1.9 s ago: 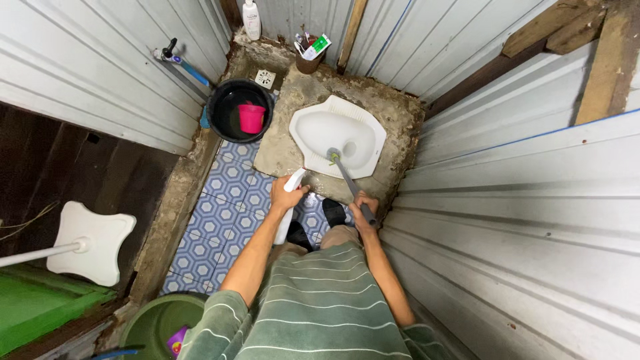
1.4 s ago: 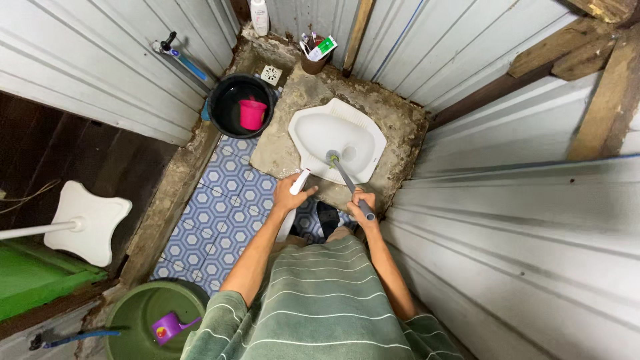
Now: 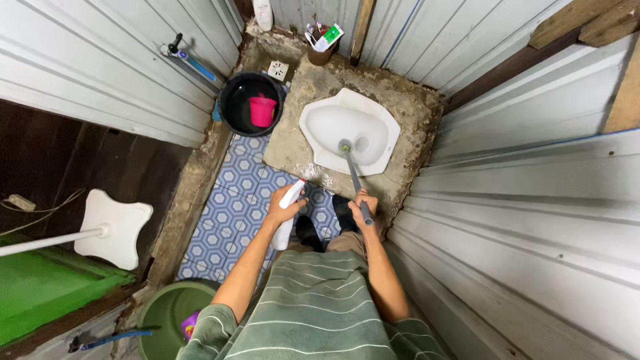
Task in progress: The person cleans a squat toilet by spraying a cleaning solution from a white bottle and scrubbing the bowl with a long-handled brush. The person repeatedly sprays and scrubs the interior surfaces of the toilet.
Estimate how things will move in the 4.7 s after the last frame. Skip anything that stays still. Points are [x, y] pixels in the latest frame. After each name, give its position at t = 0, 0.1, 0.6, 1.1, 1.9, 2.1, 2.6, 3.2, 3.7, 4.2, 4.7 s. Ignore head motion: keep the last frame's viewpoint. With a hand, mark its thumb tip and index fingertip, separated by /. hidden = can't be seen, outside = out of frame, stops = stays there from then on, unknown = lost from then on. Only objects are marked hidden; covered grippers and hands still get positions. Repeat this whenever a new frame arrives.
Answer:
gray long-handled toilet brush: [355, 180] [355, 174] [360, 175] [350, 160] [340, 149] [335, 148] [332, 145] [328, 139] [344, 162] [352, 160] [356, 158]
right hand: [349, 200]/[359, 206] [347, 194]/[357, 200] [349, 192]/[358, 198] [349, 174]/[360, 178] [339, 172]/[349, 171] [336, 165]/[348, 166] [330, 162]/[340, 162] [326, 153]/[336, 155] [349, 181]/[359, 183] [355, 176]/[367, 182] [350, 171]/[357, 176]

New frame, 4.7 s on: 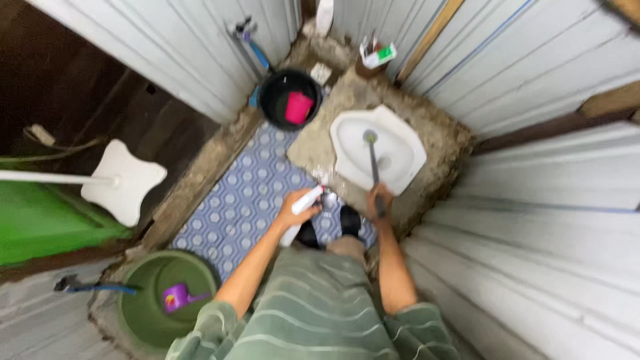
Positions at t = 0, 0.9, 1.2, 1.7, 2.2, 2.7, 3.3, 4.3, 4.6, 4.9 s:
white spray bottle: [299, 212] [293, 214] [294, 212] [295, 210] [306, 206] [327, 196] [323, 201] [241, 199] [224, 198] [204, 191]
gray long-handled toilet brush: [375, 174] [367, 178] [371, 180] [374, 182] [385, 179] [391, 175] [386, 178] [311, 181] [302, 180] [282, 170]
left hand: [320, 208]/[318, 197] [315, 214]/[315, 203] [315, 212]/[314, 202] [316, 209]/[315, 199] [329, 205]/[327, 195] [348, 196]/[346, 186] [346, 200]/[344, 189] [262, 205]/[266, 192] [245, 205]/[251, 191] [226, 195]/[230, 183]
right hand: [367, 186]/[373, 192] [357, 194]/[363, 201] [364, 191]/[365, 199] [360, 193]/[365, 198] [379, 186]/[386, 196] [386, 191]/[395, 199] [382, 193]/[388, 201] [301, 199]/[301, 206] [288, 191]/[289, 201] [270, 184]/[271, 189]

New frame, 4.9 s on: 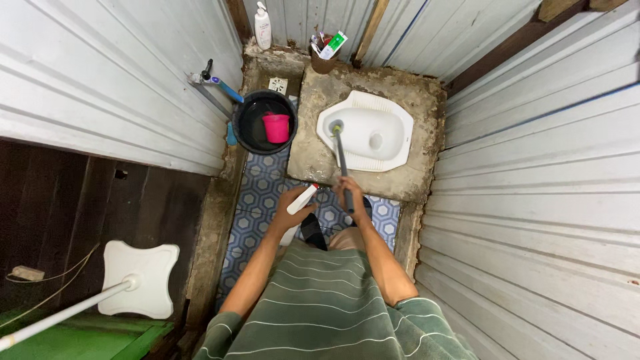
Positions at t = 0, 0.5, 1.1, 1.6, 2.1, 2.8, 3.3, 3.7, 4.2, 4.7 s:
white spray bottle: [295, 211] [279, 208] [295, 196] [345, 183] [374, 180] [377, 184] [367, 191] [369, 195] [380, 185] [396, 180]
gray long-handled toilet brush: [343, 167] [354, 152] [377, 143] [391, 133] [417, 125] [424, 127] [408, 121] [416, 120] [432, 126] [446, 124]
left hand: [316, 206]/[314, 194] [299, 202]/[298, 192] [318, 191]/[315, 182] [365, 177]/[361, 169] [393, 171]/[387, 163] [395, 174]/[389, 166] [386, 181]/[379, 172] [387, 183]/[380, 175] [398, 171]/[390, 165] [415, 169]/[408, 163]
right hand: [338, 185]/[341, 188] [343, 172]/[347, 174] [365, 155]/[368, 159] [387, 149]/[390, 153] [414, 141]/[416, 144] [424, 140]/[430, 145] [407, 132]/[411, 137] [410, 133]/[414, 137] [427, 135]/[431, 139] [439, 131]/[443, 136]

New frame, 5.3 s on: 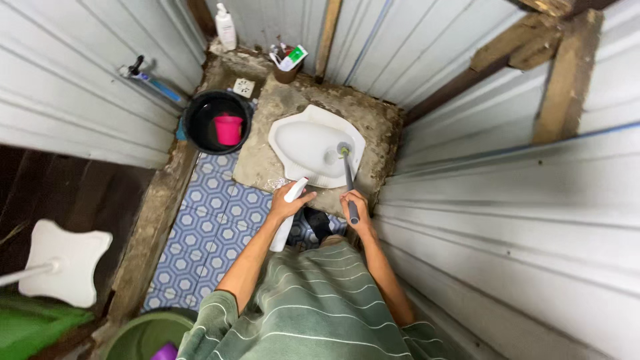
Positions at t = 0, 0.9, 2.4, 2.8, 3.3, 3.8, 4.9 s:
white spray bottle: [287, 211] [261, 214] [271, 215] [271, 216] [281, 209] [289, 211] [285, 214]
gray long-handled toilet brush: [349, 183] [336, 174] [319, 160] [323, 165] [342, 167] [351, 180] [364, 187]
left hand: [313, 196]/[302, 193] [284, 195]/[274, 195] [286, 192]/[275, 195] [288, 193]/[279, 197] [302, 191]/[292, 187] [310, 197]/[299, 197] [306, 199]/[295, 200]
right hand: [342, 197]/[346, 201] [332, 188]/[335, 189] [318, 178]/[325, 180] [322, 181]/[328, 185] [338, 181]/[344, 187] [349, 194]/[352, 199] [367, 191]/[367, 197]

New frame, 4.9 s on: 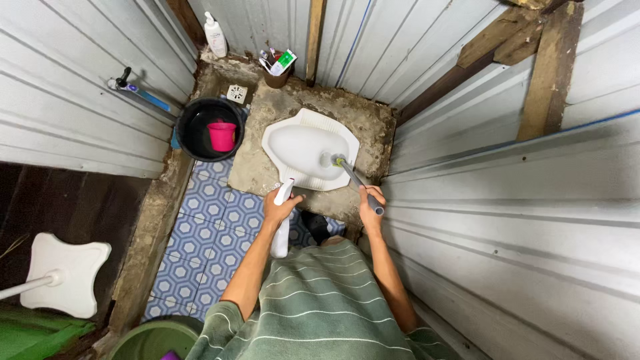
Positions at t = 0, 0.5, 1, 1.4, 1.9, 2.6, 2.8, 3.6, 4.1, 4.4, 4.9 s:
white spray bottle: [281, 213] [282, 210] [274, 215] [266, 216] [263, 218] [279, 208] [284, 206] [293, 201] [294, 204] [286, 211] [285, 213]
gray long-handled toilet brush: [359, 184] [349, 161] [346, 158] [342, 161] [332, 164] [339, 149] [344, 140] [345, 134] [335, 148] [347, 149] [349, 154]
left hand: [302, 197]/[291, 199] [301, 195]/[292, 195] [294, 203]/[285, 201] [287, 206]/[281, 204] [283, 208]/[277, 207] [298, 199]/[295, 191] [302, 197]/[298, 188] [311, 191]/[307, 183] [310, 195]/[307, 185] [304, 200]/[299, 192] [302, 202]/[297, 194]
right hand: [361, 188]/[362, 194] [353, 166]/[353, 170] [350, 152]/[351, 157] [349, 150]/[346, 159] [334, 156]/[337, 165] [336, 136]/[344, 145] [338, 128]/[344, 136] [335, 130]/[341, 134] [331, 161]/[332, 159] [344, 136]/[350, 145] [352, 136]/[349, 140]

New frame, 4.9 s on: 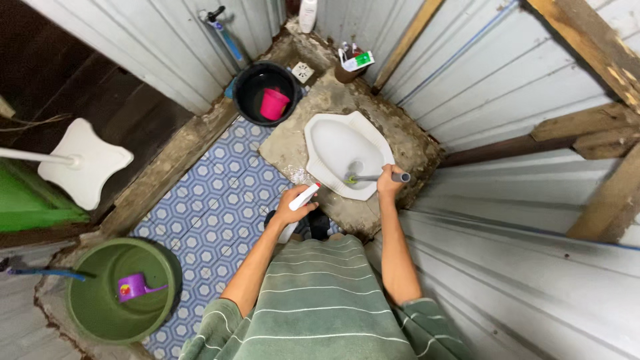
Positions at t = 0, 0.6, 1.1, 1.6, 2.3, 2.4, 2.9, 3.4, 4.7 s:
white spray bottle: [295, 210] [283, 211] [263, 208] [245, 202] [250, 196] [254, 196] [260, 192] [273, 182] [233, 195]
gray long-handled toilet brush: [377, 178] [362, 172] [342, 165] [322, 167] [332, 183] [333, 189] [336, 185] [341, 190] [308, 195]
left hand: [316, 206]/[314, 196] [304, 205]/[302, 196] [283, 203]/[281, 193] [267, 199]/[266, 187] [272, 199]/[273, 187] [276, 199]/[277, 186] [283, 195]/[285, 183] [294, 185]/[295, 173] [254, 203]/[258, 189]
right hand: [388, 162]/[383, 165] [372, 162]/[367, 166] [354, 162]/[350, 169] [335, 180]/[333, 190] [344, 200]/[339, 211] [343, 198]/[337, 208] [334, 201]/[338, 212] [336, 199]/[344, 208] [303, 212]/[304, 220]

